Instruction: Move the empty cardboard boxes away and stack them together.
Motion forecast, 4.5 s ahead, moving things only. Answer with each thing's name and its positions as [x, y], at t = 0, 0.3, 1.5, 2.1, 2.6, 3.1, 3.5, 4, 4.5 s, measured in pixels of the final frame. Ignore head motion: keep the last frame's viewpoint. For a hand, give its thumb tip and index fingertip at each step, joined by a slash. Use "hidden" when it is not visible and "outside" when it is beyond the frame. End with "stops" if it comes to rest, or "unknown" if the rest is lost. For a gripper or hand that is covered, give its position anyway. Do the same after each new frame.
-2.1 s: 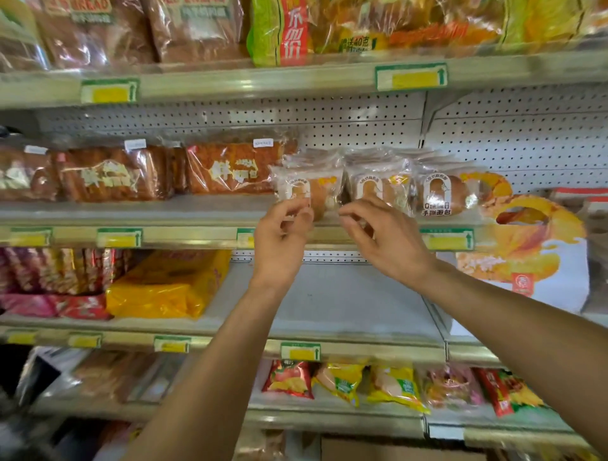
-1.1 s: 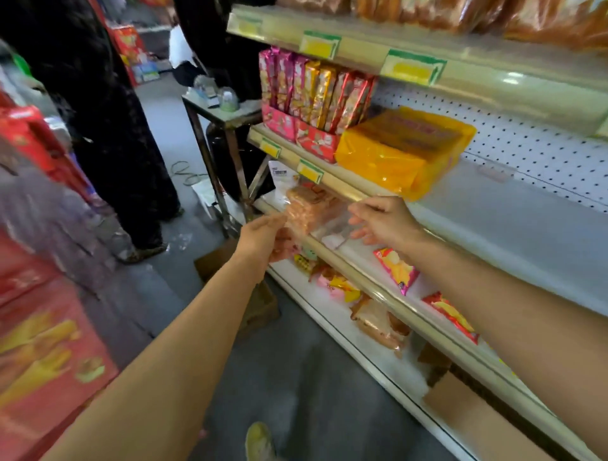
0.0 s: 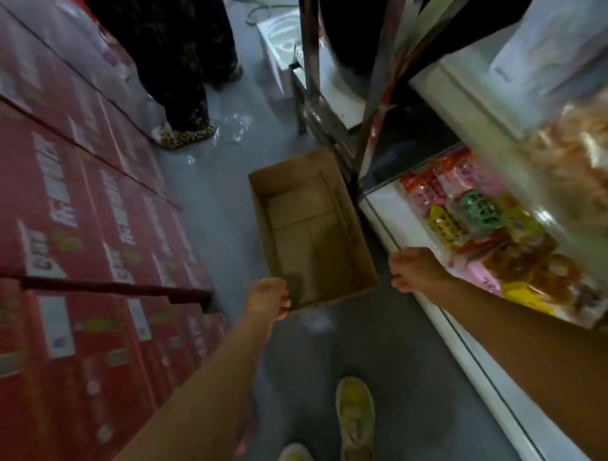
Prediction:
cardboard box with green print: [312, 231] [312, 232] [321, 276] outside hidden hidden hidden hidden hidden
left hand: [279, 287]/[285, 286] [285, 289]/[271, 284] [221, 338]/[223, 326] outside unknown
right hand: [391, 269]/[391, 274] [367, 265]/[376, 255] [429, 326]/[422, 314] unknown

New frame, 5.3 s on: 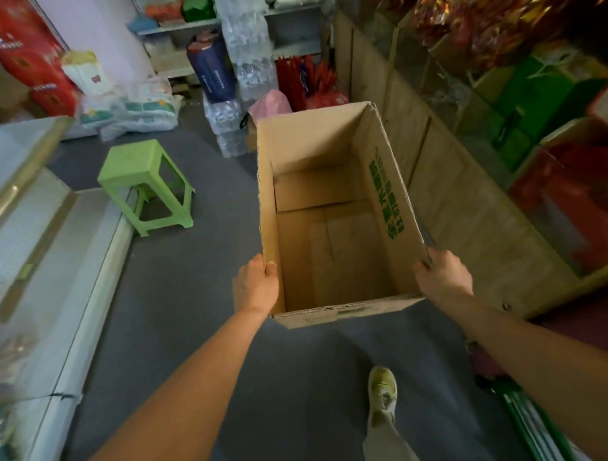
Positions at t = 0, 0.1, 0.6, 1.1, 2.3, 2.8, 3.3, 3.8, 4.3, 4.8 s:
cardboard box with green print: [337, 217] [345, 201] [356, 187] [358, 197] [360, 208] [360, 208] hidden hidden hidden hidden
left hand: [270, 258]/[269, 265] [285, 238]/[284, 246] [320, 212]/[317, 218] [331, 214]/[329, 217] [274, 200]/[275, 198] [77, 371]/[95, 350] unknown
right hand: [421, 260]/[422, 268] [418, 238]/[418, 246] [402, 205]/[405, 210] [391, 214]/[395, 216] [331, 172]/[327, 176] [198, 234]/[191, 256] outside unknown

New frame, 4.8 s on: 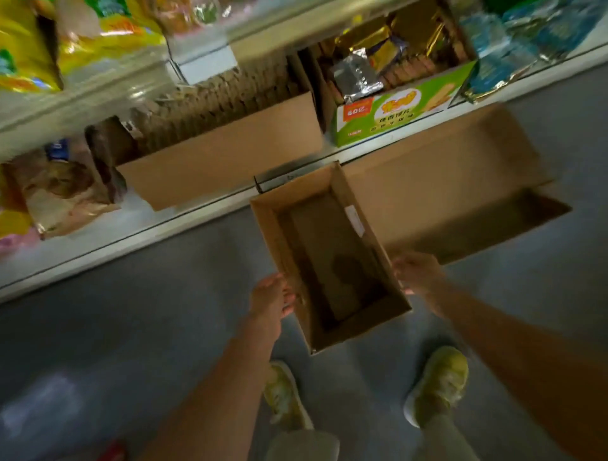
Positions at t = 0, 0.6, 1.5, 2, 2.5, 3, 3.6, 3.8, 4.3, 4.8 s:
narrow cardboard box with white label: [329, 257] [326, 254] [437, 222] [515, 174] [486, 164] [472, 179] [449, 189] [456, 184] [572, 160] outside
shallow cardboard tray with green sides: [447, 190] [447, 190] [447, 190] [447, 190] [447, 190] [447, 190] [419, 210] [426, 209] [475, 206] outside
left hand: [281, 281]/[285, 275] [294, 294]/[289, 294] [370, 227]/[359, 223] [437, 177]/[414, 175] [433, 175]/[407, 165] [416, 221]/[400, 215] [420, 228]/[411, 232] [420, 228]/[417, 230] [499, 227]/[489, 230] outside
right hand: [397, 264]/[391, 265] [391, 272]/[391, 274] [531, 264]/[527, 265] [567, 252]/[562, 256] [483, 227]/[480, 230] [466, 238]/[453, 243] [412, 271]/[412, 272] [419, 277]/[418, 275] [484, 307]/[478, 298] outside

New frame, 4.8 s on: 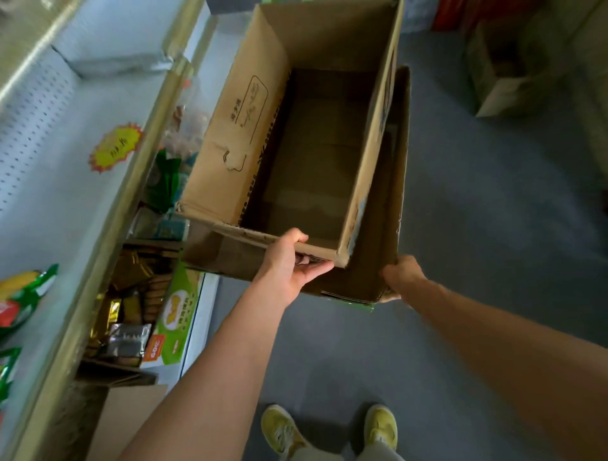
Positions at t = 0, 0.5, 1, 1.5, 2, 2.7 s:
narrow cardboard box with white label: [299, 133] outside outside outside outside outside
shallow cardboard tray with green sides: [309, 195] outside outside outside outside outside
left hand: [313, 238]/[309, 238] [446, 51]/[436, 58] outside outside outside outside
right hand: [389, 273]/[383, 268] [515, 134]/[503, 136] [583, 10]/[577, 19] outside outside [602, 2]/[597, 9]

